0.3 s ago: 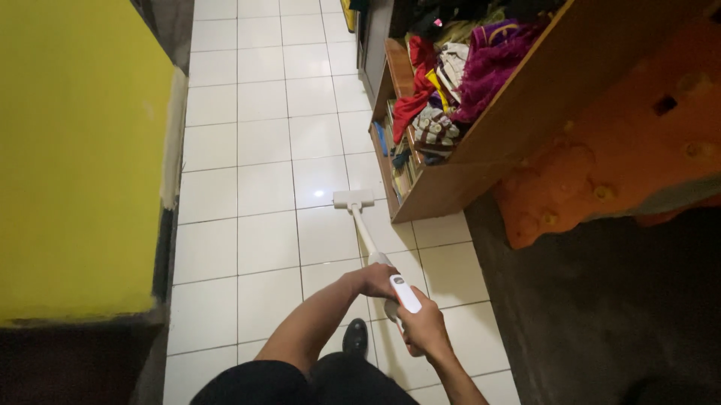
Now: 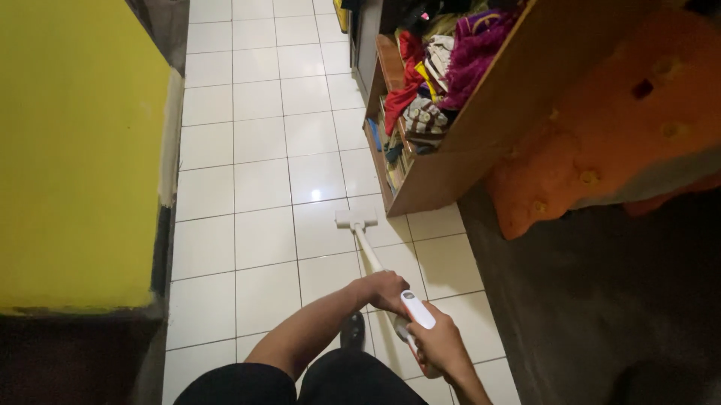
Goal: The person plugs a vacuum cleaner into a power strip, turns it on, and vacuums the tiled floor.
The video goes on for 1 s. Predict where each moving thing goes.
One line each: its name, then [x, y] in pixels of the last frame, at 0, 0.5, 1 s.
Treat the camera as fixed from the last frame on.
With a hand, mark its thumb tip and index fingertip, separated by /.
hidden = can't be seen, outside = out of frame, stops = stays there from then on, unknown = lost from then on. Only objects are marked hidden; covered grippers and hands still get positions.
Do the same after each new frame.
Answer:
white stick vacuum cleaner: [379, 271] [399, 321] [394, 283]
left hand: [411, 323]/[400, 302] [432, 367]/[423, 340] [429, 337]/[415, 313]
right hand: [412, 326]/[407, 310] [442, 378]/[439, 363] [437, 342]/[431, 329]

